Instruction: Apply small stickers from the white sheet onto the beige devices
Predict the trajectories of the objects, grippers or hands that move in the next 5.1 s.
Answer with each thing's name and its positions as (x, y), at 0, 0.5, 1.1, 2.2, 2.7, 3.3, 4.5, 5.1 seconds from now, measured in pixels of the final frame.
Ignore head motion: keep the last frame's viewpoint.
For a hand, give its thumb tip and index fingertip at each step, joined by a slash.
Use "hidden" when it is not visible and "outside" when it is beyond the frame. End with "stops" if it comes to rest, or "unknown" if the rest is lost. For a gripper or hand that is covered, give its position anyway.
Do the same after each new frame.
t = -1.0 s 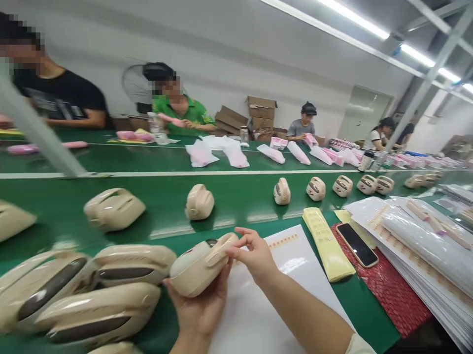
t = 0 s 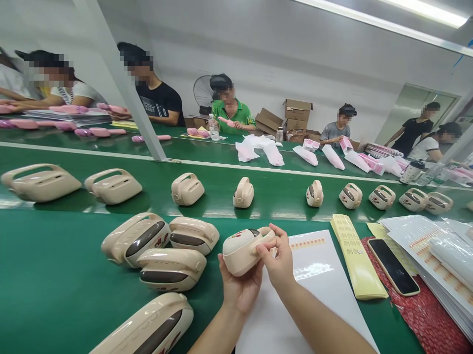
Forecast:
beige device with handle: (247, 251) (243, 250) (237, 248) (285, 267) (283, 267) (284, 269) (309, 196) (309, 196)
left hand: (224, 255)/(239, 236) (223, 254)/(239, 235) (209, 256)/(231, 233) (280, 287)/(275, 250) (283, 288)/(277, 249) (284, 288)/(280, 252) (271, 265)/(266, 242) (275, 265)/(271, 240)
right hand: (259, 246)/(262, 253) (257, 251)/(260, 236) (261, 235)/(262, 220) (283, 257)/(290, 260) (285, 257)/(289, 262) (282, 260)/(283, 233) (310, 207)/(314, 204) (323, 257)/(314, 270)

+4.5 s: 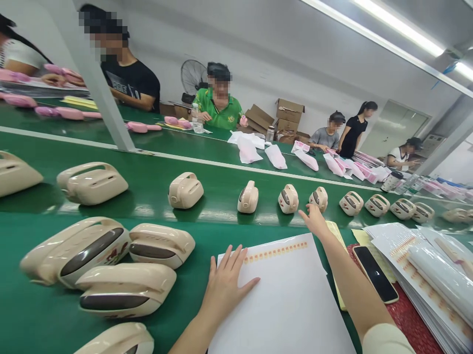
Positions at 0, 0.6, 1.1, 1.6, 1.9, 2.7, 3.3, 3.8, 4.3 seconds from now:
white sticker sheet: (275, 298) (272, 305) (270, 311) (282, 317) (280, 319) (276, 319) (281, 326) (261, 325) (254, 327)
left hand: (254, 276)/(250, 250) (259, 276)/(255, 248) (294, 287)/(292, 248) (294, 284)/(296, 256) (295, 288)/(299, 260) (280, 295)/(293, 269) (280, 318)/(281, 267) (253, 296)/(252, 280) (262, 300)/(261, 279)
right hand: (298, 213)/(303, 209) (310, 267)/(300, 281) unknown

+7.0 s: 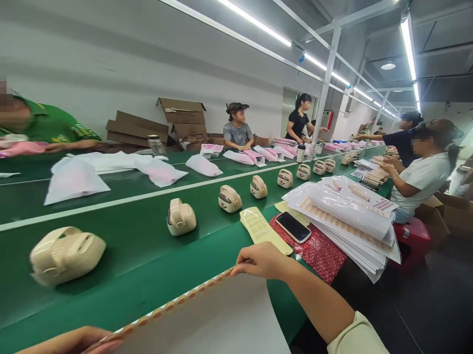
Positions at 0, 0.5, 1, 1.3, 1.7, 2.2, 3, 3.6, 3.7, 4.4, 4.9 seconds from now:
beige device with handle: (181, 217) (181, 217) (181, 217) (189, 213) (183, 214) (165, 317) (157, 317) (165, 314) (168, 314) (161, 316) (150, 321)
white sticker sheet: (214, 320) outside (180, 326) (197, 334) stops
right hand: (228, 277)/(238, 271) (251, 239)/(253, 243) (239, 238)/(244, 237) (195, 214)/(204, 208) (204, 208)/(202, 212) (238, 245)/(238, 242) (276, 228)/(277, 231) (245, 241)/(254, 244) (204, 279)/(217, 276) (187, 301)/(192, 299) (257, 223)/(260, 228)

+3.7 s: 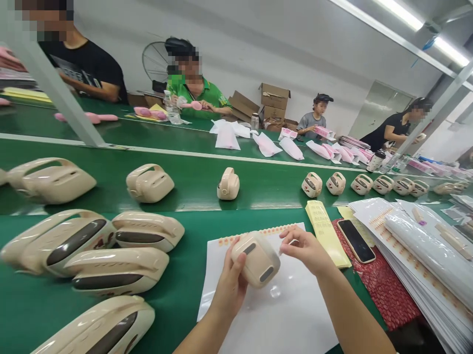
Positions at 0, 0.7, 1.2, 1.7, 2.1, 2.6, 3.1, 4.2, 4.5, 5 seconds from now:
beige device with handle: (256, 259) (253, 257) (243, 255) (224, 247) (221, 246) (230, 248) (231, 248) (238, 248) (259, 257) (265, 260)
left hand: (242, 248)/(240, 236) (241, 248)/(237, 238) (218, 244)/(232, 235) (196, 248)/(212, 225) (187, 249)/(216, 225) (202, 257)/(224, 228) (205, 254)/(225, 230) (225, 258)/(225, 231) (264, 283)/(253, 241) (264, 283)/(262, 249)
right hand: (279, 247)/(285, 249) (259, 254)/(263, 255) (320, 219)/(320, 225) (320, 230)/(318, 228) (296, 229)/(293, 229) (246, 242)/(250, 247) (245, 245)/(249, 250) (288, 228)/(288, 228) (284, 227)/(287, 231) (265, 251)/(269, 255)

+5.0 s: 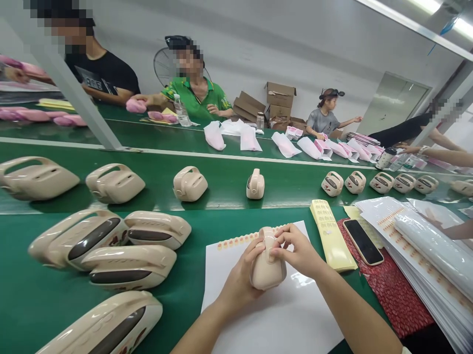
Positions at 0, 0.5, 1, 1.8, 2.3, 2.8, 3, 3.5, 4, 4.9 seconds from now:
beige device with handle: (268, 260) (265, 258) (272, 270) (290, 182) (297, 182) stops
beige device with handle: (255, 185) (255, 185) (255, 185) (255, 185) (259, 182) (245, 256) (250, 254) (257, 256) stops
left hand: (268, 282)/(265, 249) (269, 281)/(263, 248) (274, 295)/(276, 264) unknown
right hand: (268, 251)/(272, 255) (273, 263)/(267, 248) (266, 255)/(267, 231) (294, 181)/(296, 181) (265, 186)/(269, 186) (272, 242)/(270, 251) (321, 232)/(321, 227) (328, 231)/(329, 237) (330, 230)/(331, 236) (283, 243)/(287, 247)

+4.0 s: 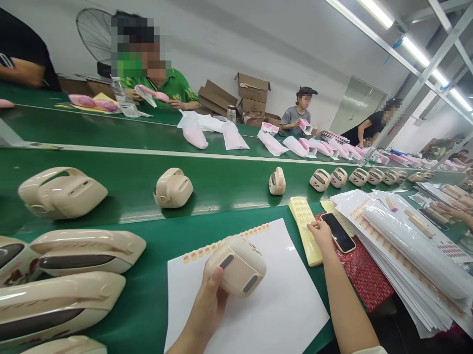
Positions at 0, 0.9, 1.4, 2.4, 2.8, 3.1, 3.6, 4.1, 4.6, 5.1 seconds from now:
beige device with handle: (236, 265) (236, 264) (233, 264) (210, 260) (212, 260) (206, 258) (198, 260) (199, 260) (203, 260) (210, 255)
left hand: (218, 261)/(227, 244) (223, 256)/(224, 243) (221, 257)/(224, 246) (178, 270)/(193, 237) (177, 262)/(205, 236) (172, 264)/(206, 234) (177, 266)/(201, 241) (179, 265)/(203, 236) (181, 265)/(204, 236) (195, 259)/(202, 237)
right hand: (308, 225)/(310, 230) (262, 244)/(266, 248) (245, 255)/(248, 258) (310, 219)/(310, 218) (269, 229)/(265, 228) (253, 230)/(255, 234) (222, 252)/(227, 258) (224, 250)/(224, 257) (218, 256)/(231, 232) (265, 224)/(264, 224)

